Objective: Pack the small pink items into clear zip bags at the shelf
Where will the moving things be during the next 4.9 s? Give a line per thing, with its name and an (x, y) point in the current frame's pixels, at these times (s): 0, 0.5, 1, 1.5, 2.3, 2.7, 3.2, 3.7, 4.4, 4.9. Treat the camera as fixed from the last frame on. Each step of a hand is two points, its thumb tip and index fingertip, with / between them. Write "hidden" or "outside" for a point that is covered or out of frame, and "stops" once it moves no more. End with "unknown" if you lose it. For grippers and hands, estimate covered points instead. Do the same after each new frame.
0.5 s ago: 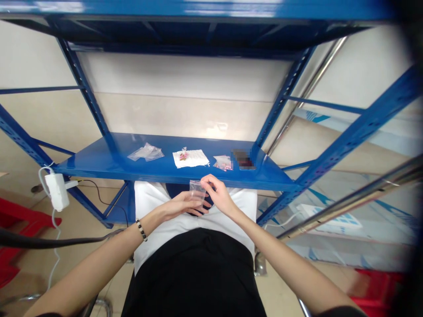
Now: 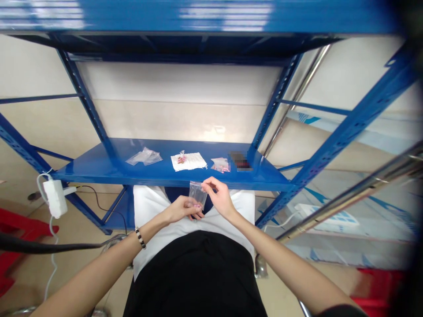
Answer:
clear zip bag: (197, 195) (190, 184) (193, 182) (194, 182) (189, 185) (187, 185) (184, 181) (182, 184) (192, 199) (191, 196)
left hand: (202, 209)/(202, 209) (198, 199)/(199, 202) (196, 196)/(196, 199) (194, 193)/(194, 196) (190, 187)/(192, 187) (195, 195)/(193, 194) (188, 186)/(190, 186) (177, 176)/(180, 177) (189, 187)/(190, 189) (187, 184)/(187, 187)
right hand: (203, 183)/(203, 187) (196, 190)/(195, 193) (197, 189)/(197, 193) (198, 188)/(197, 190) (195, 190)/(195, 192) (196, 189)/(196, 189) (196, 189)/(195, 192) (193, 192)/(192, 195) (198, 187)/(198, 191) (199, 185)/(199, 190)

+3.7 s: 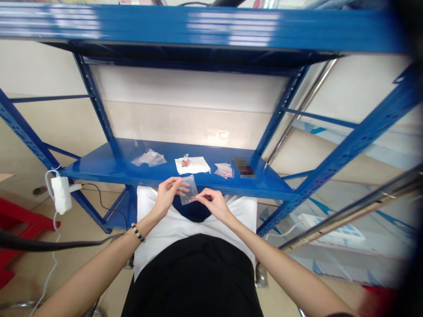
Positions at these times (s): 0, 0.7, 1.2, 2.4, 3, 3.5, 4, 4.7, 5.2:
clear zip bag: (188, 189) (196, 203) (196, 201) (199, 209) (198, 212) (220, 185) (225, 168) stops
left hand: (182, 180)/(185, 181) (193, 192)/(194, 193) (191, 189)/(191, 192) (199, 198)/(199, 202) (198, 199)/(198, 204) (210, 214)/(213, 212) (205, 205)/(209, 205) (193, 209)/(199, 211) unknown
right hand: (197, 196)/(196, 199) (202, 192)/(202, 196) (203, 190)/(203, 195) (200, 197)/(200, 203) (200, 199)/(200, 204) (219, 173)/(219, 178) (223, 159)/(222, 162) (158, 158)/(155, 152) (157, 158)/(153, 150)

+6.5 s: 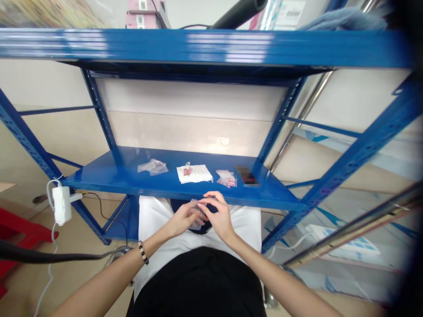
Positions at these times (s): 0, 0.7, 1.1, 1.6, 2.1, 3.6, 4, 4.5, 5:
left hand: (203, 213)/(205, 208) (199, 216)/(202, 216) (199, 210)/(204, 207) (201, 215)/(204, 213) (194, 219)/(198, 216) (199, 233)/(200, 230) (198, 231)/(198, 228) (193, 221)/(200, 216) (197, 230)/(201, 226)
right hand: (201, 204)/(199, 204) (200, 215)/(192, 214) (202, 211)/(193, 208) (201, 211)/(196, 213) (197, 220)/(188, 219) (195, 239)/(191, 240) (194, 240)/(192, 243) (195, 231)/(189, 229) unknown

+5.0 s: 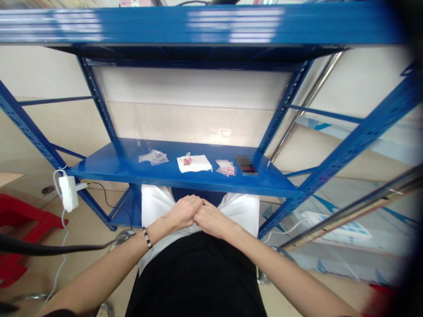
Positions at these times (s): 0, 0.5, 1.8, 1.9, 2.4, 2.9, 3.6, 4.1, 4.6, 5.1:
left hand: (197, 213)/(200, 211) (198, 207)/(198, 205) (191, 183)/(183, 188) (191, 182)/(183, 187) (191, 183)/(183, 188) (192, 186)/(186, 191) (192, 184)/(185, 188) (193, 185)/(186, 190) (187, 178)/(181, 184) (188, 179)/(181, 184)

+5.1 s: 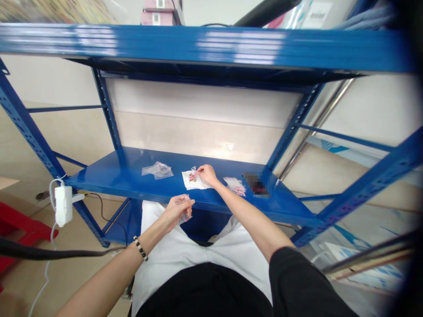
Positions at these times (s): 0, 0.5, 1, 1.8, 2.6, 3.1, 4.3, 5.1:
clear zip bag: (185, 212) (186, 221) (187, 220) (185, 212) (186, 220) (185, 220) (213, 225) (206, 227)
left hand: (196, 200)/(187, 205) (199, 210)/(191, 213) (197, 205)/(190, 210) (197, 201)/(190, 206) (196, 202)/(191, 208) (199, 208)/(192, 213) (212, 232)/(209, 230) (202, 209)/(202, 214)
right hand: (198, 171)/(197, 172) (187, 202)/(187, 202) (198, 174)/(196, 175) (197, 173)/(196, 174) (199, 177)/(198, 177) (192, 179)/(195, 178) (219, 213)/(217, 209) (213, 213)/(211, 218)

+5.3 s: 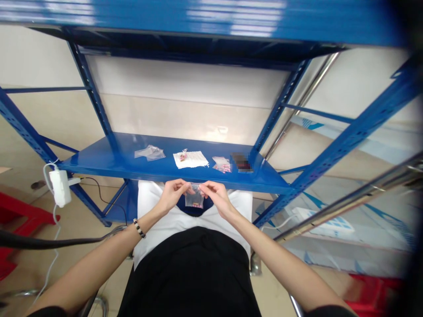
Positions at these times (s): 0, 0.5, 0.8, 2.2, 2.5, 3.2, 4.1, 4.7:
clear zip bag: (194, 196) (195, 195) (197, 202) (228, 153) (224, 161) stops
clear zip bag: hidden hidden hidden hidden hidden (156, 151) (191, 192) hidden
left hand: (191, 183)/(192, 189) (194, 185)/(194, 188) (197, 188)/(196, 194) (188, 181)/(185, 190) (189, 181)/(186, 189) (179, 176)/(175, 183) (196, 194)/(199, 191) (192, 196)/(197, 195)
right hand: (201, 185)/(199, 190) (198, 187)/(197, 190) (197, 189)/(197, 195) (227, 143)/(230, 152) (227, 152)/(229, 153) (161, 154)/(163, 148) (199, 190)/(193, 184) (193, 198)/(186, 195)

